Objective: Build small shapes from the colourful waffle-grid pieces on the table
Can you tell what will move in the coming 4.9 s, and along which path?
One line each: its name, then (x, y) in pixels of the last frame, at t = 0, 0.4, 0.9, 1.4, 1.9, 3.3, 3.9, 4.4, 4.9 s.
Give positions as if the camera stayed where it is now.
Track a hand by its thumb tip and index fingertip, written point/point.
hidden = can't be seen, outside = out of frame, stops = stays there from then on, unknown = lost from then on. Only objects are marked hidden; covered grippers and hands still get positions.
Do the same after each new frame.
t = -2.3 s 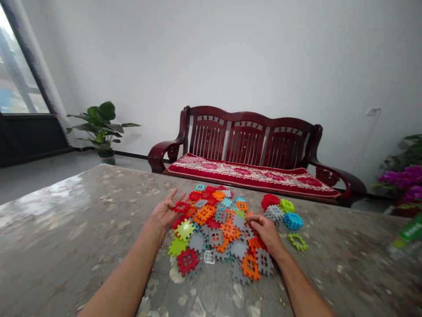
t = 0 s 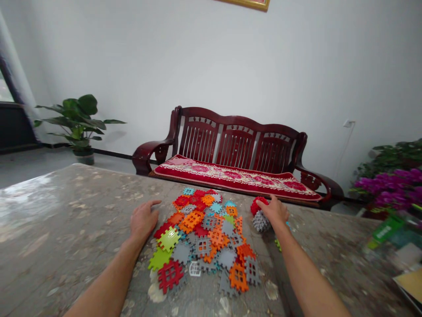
red waffle piece: hidden hidden hidden hidden hidden hidden (189, 194) (182, 201) (184, 200)
left hand: (153, 212)/(158, 203) (154, 213)/(160, 204) (158, 215)/(166, 208) (162, 213)/(171, 201) (174, 207)/(180, 204) (203, 211)/(197, 204) (190, 195)/(187, 193) (179, 205)/(179, 201) (179, 209)/(184, 198)
right hand: (259, 200)/(270, 195) (240, 219)/(238, 215) (242, 222)/(238, 222) (240, 225)/(237, 224) stops

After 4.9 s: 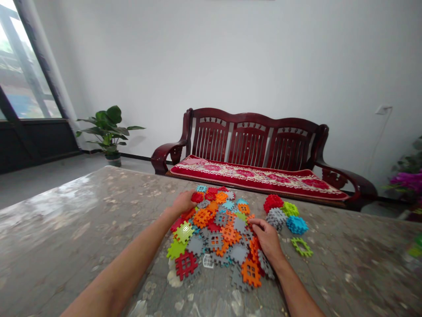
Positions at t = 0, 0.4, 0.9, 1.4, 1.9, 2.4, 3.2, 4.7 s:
red waffle piece: (197, 197) (197, 197) (212, 194) stops
left hand: (193, 205)/(197, 195) (195, 203)/(197, 196) (215, 203)/(214, 187) (179, 202)/(179, 196) (181, 207)/(183, 203) stops
right hand: (253, 225)/(249, 223) (253, 225)/(249, 223) (253, 225)/(249, 222) (253, 225)/(248, 222) (249, 223)/(245, 219) (234, 209)/(233, 200) (229, 203)/(232, 194) (242, 206)/(238, 201)

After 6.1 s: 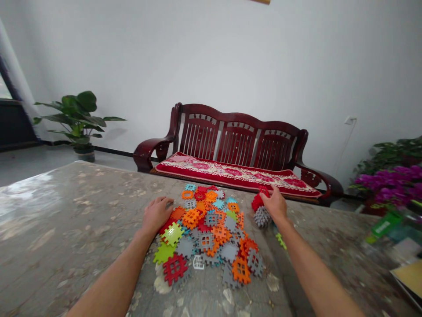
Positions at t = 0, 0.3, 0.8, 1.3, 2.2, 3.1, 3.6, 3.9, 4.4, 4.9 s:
solid orange waffle piece: (248, 246) (248, 246) (248, 246) (248, 246) (245, 247) (241, 254) stops
orange open-frame waffle piece: (188, 195) (188, 195) (188, 195) (188, 195) (188, 195) (188, 195) (189, 196) (189, 196) (189, 196) (173, 194)
left hand: (170, 206)/(172, 202) (170, 206)/(171, 202) (171, 207)/(172, 202) (175, 208)/(176, 203) (178, 213)/(180, 206) (179, 212)/(187, 208) (196, 186)/(194, 180) (214, 188)/(212, 185) (224, 206)/(222, 199) (194, 197)/(194, 193)
right hand: (261, 193)/(270, 184) (264, 194)/(273, 186) (247, 217)/(244, 209) (248, 227)/(243, 222) (249, 242)/(245, 236) (260, 233)/(251, 228) (254, 233)/(246, 230) (255, 232)/(246, 232) (251, 231)/(243, 232) (251, 231)/(244, 226)

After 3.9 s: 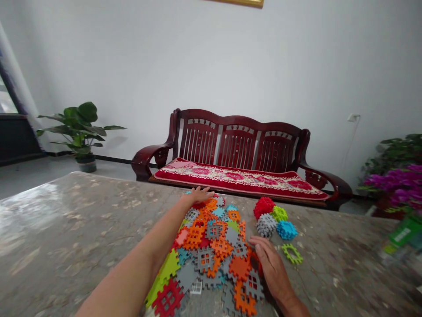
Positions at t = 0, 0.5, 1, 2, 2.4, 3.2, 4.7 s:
lime waffle piece with white insert: (169, 263) (169, 263) (169, 263) (169, 263) (169, 263) (169, 263) (164, 276)
solid orange waffle piece: (241, 267) (241, 267) (241, 267) (241, 267) (241, 267) (243, 272) (245, 277)
orange open-frame waffle piece: (186, 205) (186, 206) (169, 203) (192, 215) stops
left hand: (213, 195)/(212, 191) (223, 215)/(222, 206) (192, 206)/(192, 201) (174, 211)/(176, 205) (173, 221)/(180, 216) (176, 222)/(179, 219) (164, 274)/(173, 257)
right hand: (257, 245)/(248, 244) (253, 244)/(245, 245) (253, 244)/(246, 238) (251, 244)/(245, 235) (253, 240)/(246, 234) (241, 277)/(238, 258) (254, 251)/(247, 249)

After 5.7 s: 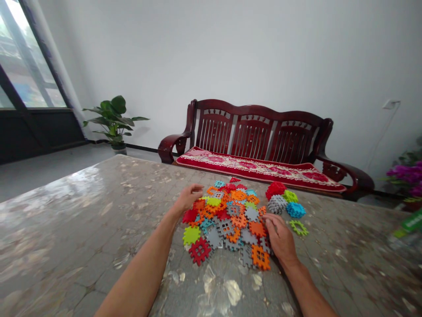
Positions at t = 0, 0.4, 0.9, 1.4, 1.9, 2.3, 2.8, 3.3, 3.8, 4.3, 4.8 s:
lime waffle piece with white insert: (213, 202) (213, 202) (213, 202) (213, 202) (213, 202) (213, 202) (213, 202) (210, 200) (213, 200) (234, 205) (236, 205)
solid lime waffle piece: (191, 235) (191, 235) (191, 235) (185, 239) (192, 230) (215, 195) (211, 197) (211, 197) (214, 197) (234, 203) (236, 203)
red four-pane waffle piece: (200, 251) (199, 251) (209, 241) (209, 239) stops
left hand: (202, 195)/(202, 190) (184, 192)/(186, 188) (185, 194)/(189, 191) stops
right hand: (267, 220)/(261, 218) (208, 252)/(207, 232) (208, 247)/(202, 237) (186, 252)/(184, 245) (195, 238)/(193, 223) (217, 201)/(216, 187) (212, 204)/(214, 196) (217, 204)/(214, 198) (217, 204)/(217, 198) (238, 210)/(235, 201) (239, 211)/(237, 202)

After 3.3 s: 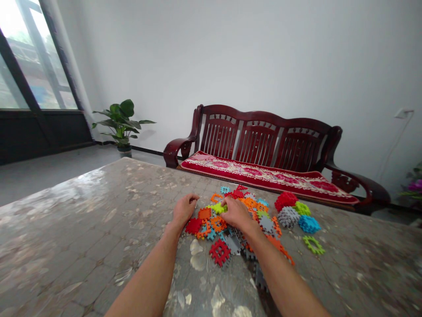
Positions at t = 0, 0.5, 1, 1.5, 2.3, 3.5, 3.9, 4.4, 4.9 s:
lime waffle piece with white insert: (218, 210) (222, 210) (245, 217) (246, 217) (306, 207) (302, 207) (305, 208) stops
solid lime waffle piece: (220, 207) (222, 207) (244, 214) (245, 214) (306, 204) stops
left hand: (193, 201)/(198, 199) (194, 201)/(197, 199) (194, 201)/(197, 199) (193, 201)/(197, 199) (193, 201)/(196, 200) (194, 202)/(196, 201) (202, 204)/(202, 203) (203, 211)/(203, 211) (210, 211)/(211, 205)
right hand: (224, 214)/(222, 207) (225, 214)/(224, 207) (247, 222)/(244, 211) (249, 223)/(246, 213) (308, 210)/(313, 205) (304, 203)/(303, 198) (265, 222)/(262, 216) (265, 226)/(261, 222) (261, 229)/(254, 227)

